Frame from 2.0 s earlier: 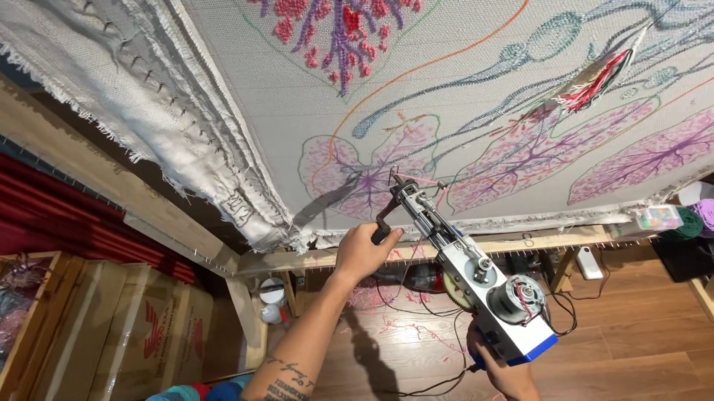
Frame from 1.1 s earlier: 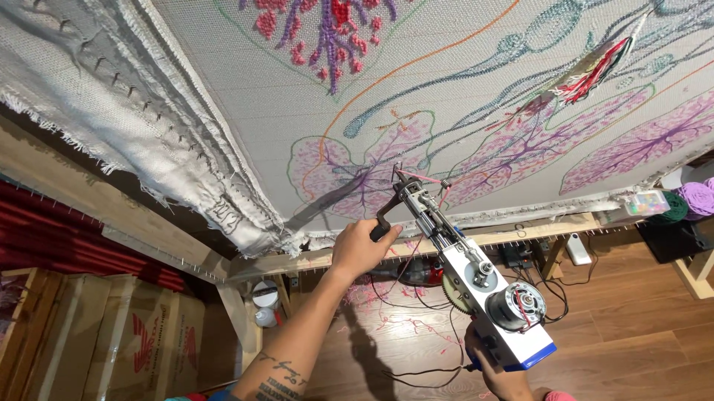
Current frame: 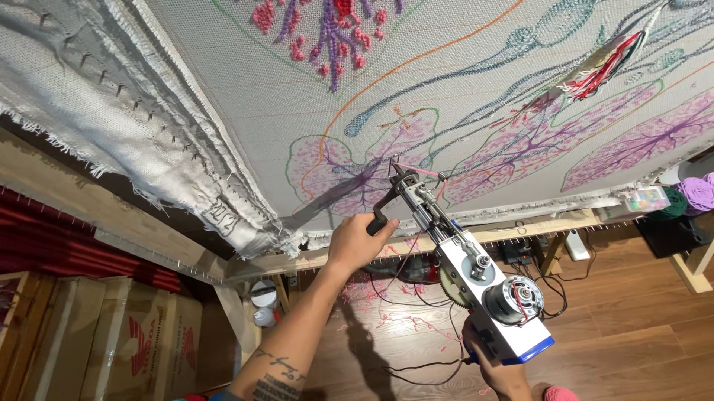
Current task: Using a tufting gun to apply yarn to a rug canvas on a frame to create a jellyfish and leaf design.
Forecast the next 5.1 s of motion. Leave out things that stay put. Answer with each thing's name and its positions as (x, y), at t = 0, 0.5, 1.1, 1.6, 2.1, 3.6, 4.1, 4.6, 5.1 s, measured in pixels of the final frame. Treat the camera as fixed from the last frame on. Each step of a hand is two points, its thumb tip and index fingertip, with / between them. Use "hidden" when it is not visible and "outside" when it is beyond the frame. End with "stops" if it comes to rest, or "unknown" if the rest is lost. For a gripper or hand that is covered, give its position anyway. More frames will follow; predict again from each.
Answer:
silver and blue tufting gun: (471, 271) (467, 265) (470, 272) (457, 257) (429, 229) (461, 256) (494, 273) (506, 268) (496, 269)
left hand: (396, 225)/(379, 240) (394, 219)/(373, 235) (393, 223)/(376, 239) (386, 209)/(365, 227) (366, 182)/(347, 189) (412, 221)/(404, 202) (436, 233)/(434, 235) (436, 223)/(436, 225) (426, 230)/(428, 227)
right hand: (474, 347)/(481, 334) (470, 343)/(478, 328) (472, 349)/(477, 343) (459, 333)/(471, 316) (424, 297)/(432, 286) (461, 333)/(469, 309) (495, 356)/(520, 330) unknown

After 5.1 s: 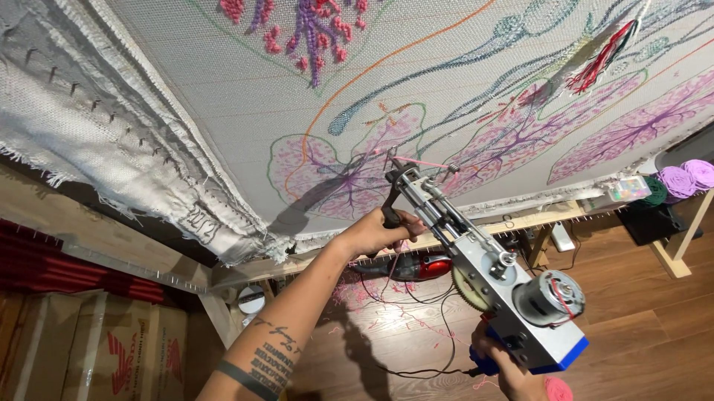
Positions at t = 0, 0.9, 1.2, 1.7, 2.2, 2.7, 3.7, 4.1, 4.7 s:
silver and blue tufting gun: (489, 271) (499, 266) (496, 267) (484, 265) (465, 259) (462, 257) (426, 221) (432, 221) (475, 250)
left hand: (417, 233)/(418, 229) (375, 167)/(370, 163) (374, 153)/(366, 152) (354, 168)/(356, 157) (400, 224)/(392, 220) (398, 218)/(395, 210) (371, 189)/(374, 188) (375, 186)/(380, 184) (417, 219)/(413, 224)
right hand: (483, 346)/(476, 335) (494, 347)/(491, 335) (491, 349)/(489, 330) (484, 348)/(478, 334) (468, 339)/(462, 325) (462, 333)/(462, 310) (427, 291)/(435, 275) (430, 292)/(434, 277) (486, 332)/(485, 309)

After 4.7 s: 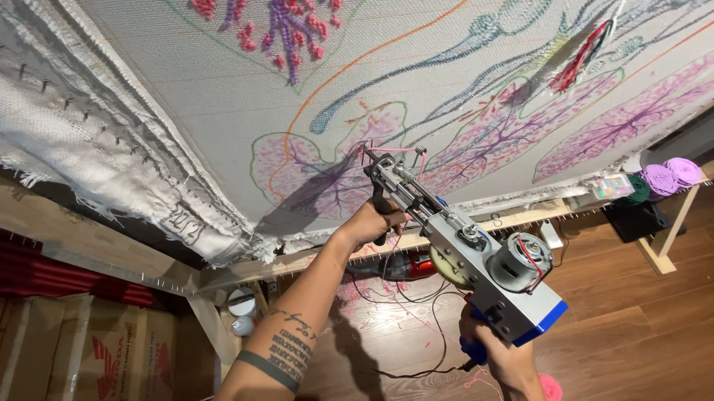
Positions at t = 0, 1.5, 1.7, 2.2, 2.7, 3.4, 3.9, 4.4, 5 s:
silver and blue tufting gun: (463, 247) (473, 260) (468, 257) (473, 258) (478, 259) (472, 253) (445, 228) (431, 221) (437, 221)
left hand: (406, 218)/(403, 223) (379, 227)/(382, 209) (399, 237)/(401, 225) (410, 230)/(398, 214) (413, 234)/(405, 237) (415, 234)/(406, 227) (399, 204)/(390, 197) (385, 194)/(380, 184) (394, 196)/(388, 187)
right hand: (475, 328)/(474, 305) (474, 340)/(470, 330) (472, 336)/(467, 319) (478, 338)/(474, 326) (479, 337)/(477, 317) (473, 330)/(471, 316) (450, 304)/(448, 281) (433, 289)/(432, 280) (439, 292)/(438, 278)

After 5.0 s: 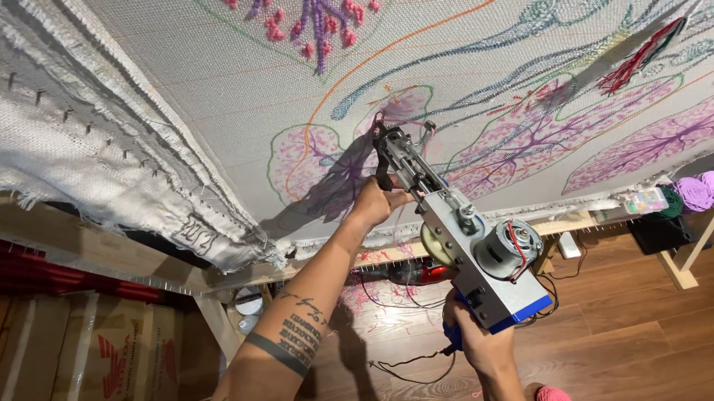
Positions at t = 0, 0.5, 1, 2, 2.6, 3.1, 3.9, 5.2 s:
silver and blue tufting gun: (455, 229) (495, 260) (512, 262) (512, 276) (497, 268) (493, 260) (451, 228) (514, 266)
left hand: (409, 199)/(403, 189) (428, 225)/(424, 222) (438, 224)/(430, 211) (439, 236)/(436, 234) (437, 242)/(429, 242) (436, 235)/(428, 233) (411, 192)/(406, 191) (442, 226)/(436, 229)
right hand: (455, 308)/(454, 293) (499, 347)/(497, 325) (512, 355)/(505, 323) (515, 362)/(509, 335) (500, 356)/(495, 331) (493, 345)/(490, 320) (453, 305)/(457, 287) (521, 355)/(516, 338)

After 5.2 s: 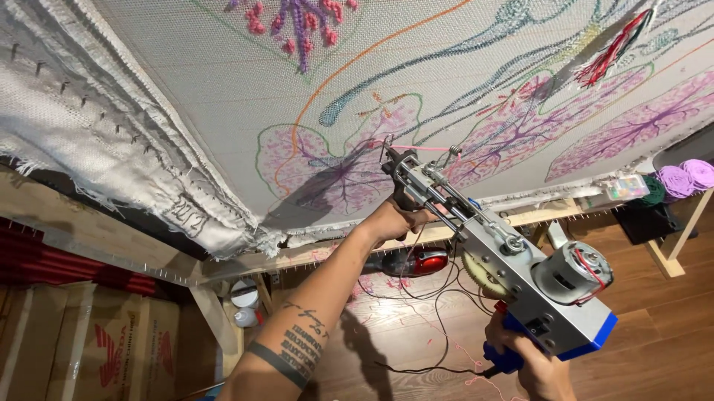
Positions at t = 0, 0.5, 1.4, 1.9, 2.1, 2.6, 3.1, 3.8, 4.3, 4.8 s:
silver and blue tufting gun: (500, 254) (517, 256) (515, 271) (513, 269) (506, 264) (509, 263) (512, 266) (487, 252) (485, 246) (450, 216)
left hand: (431, 218)/(426, 221) (446, 224)/(437, 224) (436, 237)/(431, 240) (423, 240)/(421, 239) (437, 235)/(431, 229) (436, 227)/(429, 234) (435, 230)/(432, 233) (425, 224)/(421, 223) (423, 221)/(420, 219) (401, 193)/(394, 190)
right hand: (507, 339)/(503, 323) (522, 343)/(510, 313) (525, 352)/(520, 342) (526, 351)/(519, 340) (522, 347)/(510, 333) (522, 342)/(507, 324) (521, 343)/(509, 316) (491, 334)/(481, 301) (493, 330)/(484, 301) (459, 301)/(460, 283)

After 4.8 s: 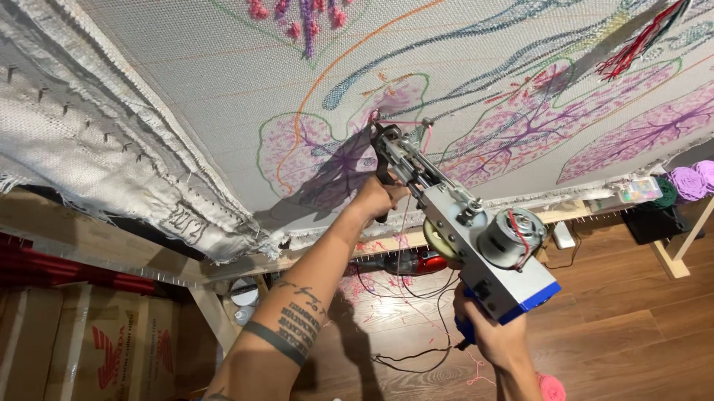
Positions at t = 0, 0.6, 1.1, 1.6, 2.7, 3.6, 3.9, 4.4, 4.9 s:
silver and blue tufting gun: (460, 218) (463, 215) (504, 246) (522, 255) (517, 260) (492, 237) (461, 216) (455, 215) (461, 212)
left hand: (409, 193)/(402, 190) (413, 186)/(406, 185) (432, 204)/(425, 201) (445, 213)/(431, 209) (443, 232)/(439, 235) (428, 210)/(422, 204) (418, 189)/(414, 193) (408, 189)/(406, 190) (417, 186)/(415, 185)
right hand: (469, 308)/(470, 289) (463, 299)/(462, 272) (506, 333)/(503, 303) (520, 347)/(518, 318) (520, 346)/(516, 319) (496, 319)/(485, 280) (476, 306)/(481, 281) (464, 297)/(468, 280) (474, 300)/(477, 280)

